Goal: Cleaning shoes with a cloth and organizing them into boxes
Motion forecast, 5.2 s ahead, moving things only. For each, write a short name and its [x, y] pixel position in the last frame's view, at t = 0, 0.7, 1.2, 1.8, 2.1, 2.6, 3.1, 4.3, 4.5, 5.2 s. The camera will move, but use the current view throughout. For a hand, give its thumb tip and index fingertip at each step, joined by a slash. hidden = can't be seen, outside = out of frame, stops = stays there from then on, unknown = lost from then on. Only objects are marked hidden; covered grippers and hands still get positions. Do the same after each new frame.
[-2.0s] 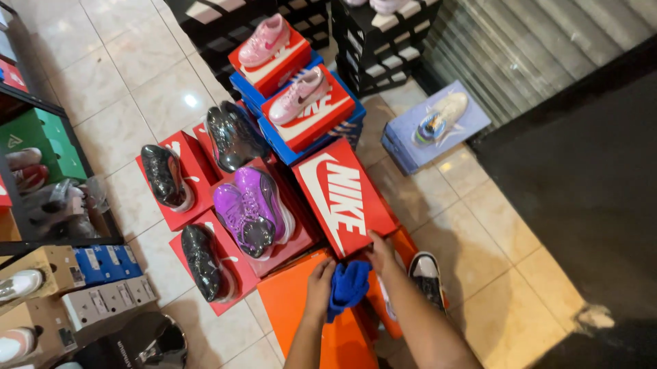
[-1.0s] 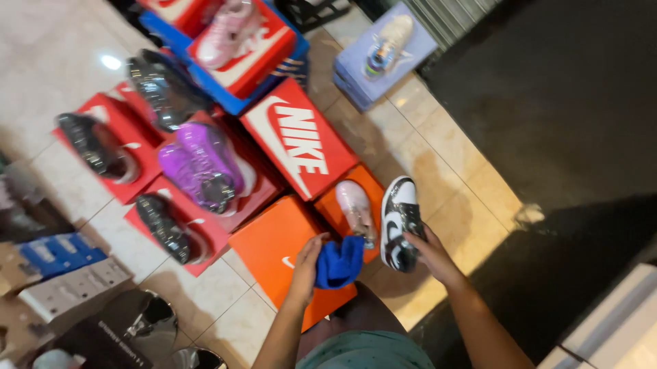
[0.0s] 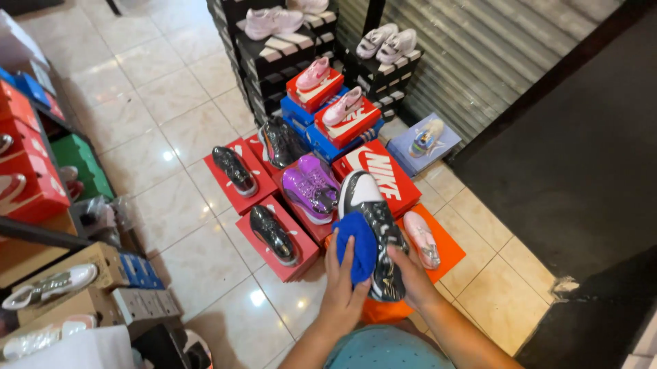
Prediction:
blue cleaning cloth: [356, 244] [370, 263] [360, 263] [343, 253] [355, 291] [361, 253] [348, 215] [361, 223] [390, 238] [349, 190]
black and white Nike sneaker: [374, 234] [397, 223] [401, 220] [402, 271] [411, 274] [420, 221] [421, 209] [428, 229] [430, 250] [441, 202]
left hand: [369, 275]/[354, 238] [370, 289]/[367, 253] [411, 307]/[417, 278] [356, 231]/[362, 227] [369, 253]/[372, 249] [371, 220]/[374, 219] [368, 196]/[347, 182] [433, 199]/[426, 202] [433, 207]/[435, 212] [380, 172]/[370, 146]
right hand: [390, 250]/[385, 228] [448, 246]/[414, 220] [411, 260]/[391, 237] [420, 266]/[396, 263] [430, 265]/[423, 273] [449, 262]/[443, 221] [459, 239]/[431, 214] [451, 250]/[432, 213] [472, 254]/[438, 227] [476, 246]/[463, 208]

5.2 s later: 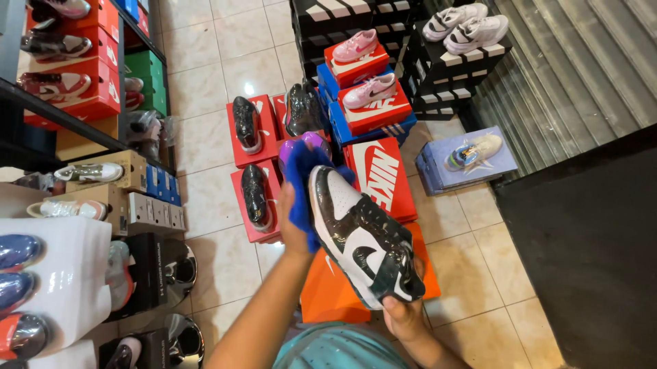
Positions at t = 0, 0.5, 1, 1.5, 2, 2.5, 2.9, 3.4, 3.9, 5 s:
blue cleaning cloth: [302, 184] [325, 212] [356, 257] [344, 265] [341, 261] [351, 267] [343, 247] [350, 266] stops
black and white Nike sneaker: [364, 238] [363, 223] [385, 174] [382, 163] [401, 167] stops
pair of purple sneakers: [303, 150] [303, 150] [303, 150] [303, 150] [303, 150] [303, 150] [303, 150] [303, 150] [315, 145] [118, 283]
left hand: [297, 182]/[309, 148] [319, 199]/[327, 179] [361, 230]/[362, 236] [332, 241]/[333, 243] [331, 236]/[348, 244] [279, 237]/[285, 238] [293, 212]/[297, 212] [303, 164]/[299, 168] [310, 150]/[294, 153] [61, 313]/[94, 289]
right hand: [387, 299]/[402, 252] [368, 271]/[385, 245] [373, 190]/[404, 178] [368, 185]/[405, 172] [316, 280]/[339, 245] [334, 265]/[353, 253] [318, 260]/[331, 245] [341, 180]/[351, 175] [315, 154]/[339, 151] [159, 286]/[170, 255]

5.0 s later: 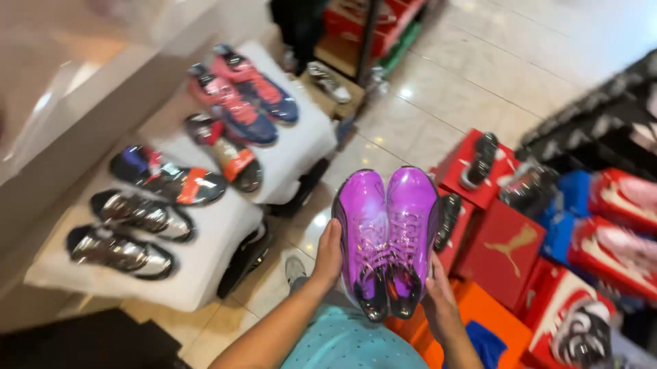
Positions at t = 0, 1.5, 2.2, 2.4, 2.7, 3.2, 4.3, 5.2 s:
blue cleaning cloth: [485, 343] [485, 343] [485, 343] [485, 343] [480, 361] [522, 364] outside outside
pair of purple sneakers: [387, 241] [166, 211] hidden hidden hidden hidden hidden hidden
left hand: [335, 223]/[350, 219] [173, 230]/[145, 226] [416, 235]/[422, 231] [459, 271]/[464, 272] [513, 317]/[521, 305] [512, 321]/[515, 305] [512, 318]/[528, 311] [537, 323]/[544, 324]
right hand: [428, 281]/[421, 248] [214, 233]/[217, 205] [464, 338]/[477, 333] outside [484, 324]/[492, 343] [543, 359]/[525, 366] outside [520, 358]/outside

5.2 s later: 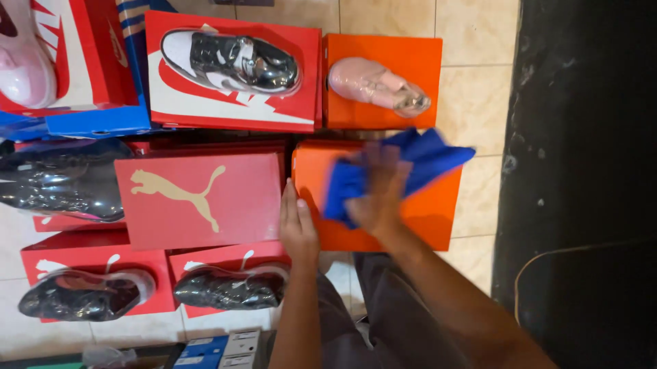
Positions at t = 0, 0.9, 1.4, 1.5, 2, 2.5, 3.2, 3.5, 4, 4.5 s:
blue cleaning cloth: [395, 170] [418, 190] [438, 185] [456, 159] [464, 178] [428, 245] [417, 222] [333, 239] [307, 259] [372, 218]
large orange Nike shoebox: [376, 199] [376, 199] [376, 199] [376, 199] [376, 199] [370, 180] [370, 170] [373, 175] [378, 174] [383, 189]
left hand: [301, 202]/[291, 180] [298, 192]/[282, 177] [306, 192]/[283, 187] [306, 190]/[281, 187] [307, 184]/[285, 188] [313, 179]/[287, 172] [315, 175]/[291, 171] [322, 180]/[293, 161] [319, 176]/[291, 152] [312, 195]/[293, 173]
right hand: [353, 187]/[368, 151] [389, 191]/[404, 160] [412, 202]/[446, 166] [429, 169]/[465, 142] [442, 176]/[441, 163] [464, 229]/[437, 216] [441, 212]/[422, 205] [362, 216]/[341, 211] [310, 232]/[310, 231] [358, 216]/[362, 188]

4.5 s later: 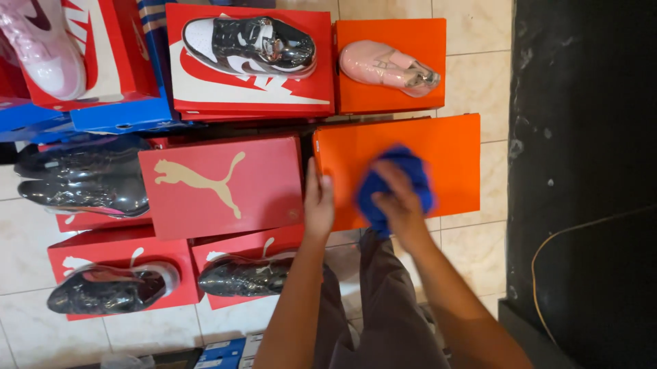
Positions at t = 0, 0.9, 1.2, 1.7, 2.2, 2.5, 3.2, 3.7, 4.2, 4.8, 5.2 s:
blue cleaning cloth: [395, 188] [297, 174] [282, 150] [300, 213] [355, 95] [396, 49] [404, 30] [357, 39] [382, 28] [308, 69] [441, 78]
large orange Nike shoebox: [396, 171] [396, 165] [396, 164] [392, 172] [373, 163] [376, 144] [368, 141] [371, 132] [363, 132] [360, 135] [358, 144]
left hand: [331, 180]/[310, 161] [305, 159]/[302, 169] [291, 146]/[304, 150] [298, 214]/[308, 222] [384, 98]/[321, 94] [457, 80]/[466, 40] [410, 80]/[395, 40] [381, 72]/[365, 68] [396, 65]/[392, 38] [349, 117]/[346, 100] [437, 115]/[454, 91]
right hand: [379, 193]/[381, 165] [421, 156]/[456, 116] [423, 155]/[456, 117] [435, 159]/[458, 119] [469, 119]/[472, 87] [473, 96]/[472, 66] [460, 98]/[463, 64] [466, 103]/[466, 62] [464, 106]/[467, 64] [470, 111]/[473, 64] [472, 130]/[470, 88]

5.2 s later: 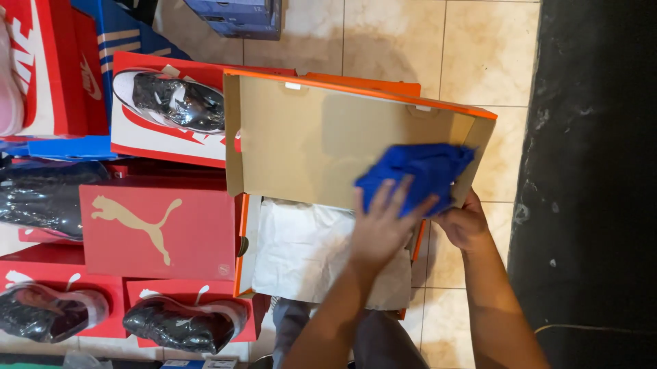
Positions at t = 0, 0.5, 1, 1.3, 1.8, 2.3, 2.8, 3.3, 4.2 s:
blue cleaning cloth: [413, 176] [335, 115] [420, 143] [295, 115] [269, 109] [333, 120] [400, 161] [426, 155] [271, 302]
large orange Nike shoebox: [335, 205] [331, 202] [322, 206] [327, 205] [330, 202] [329, 201] [327, 201] [330, 195] [357, 242]
left hand: [403, 210]/[421, 194] [355, 148]/[358, 114] [433, 171]/[449, 153] [332, 152]/[323, 128] [301, 149]/[288, 123] [338, 158]/[345, 142] [386, 205]/[396, 194] [411, 192]/[415, 176] [268, 301]/[245, 258]
right hand: [442, 225]/[447, 183] [436, 223]/[439, 187] [429, 217]/[430, 190] [429, 222]/[431, 184] [433, 224]/[438, 177] [433, 222]/[438, 176] [428, 226]/[435, 188] [432, 224]/[445, 180] [412, 275]/[431, 244]

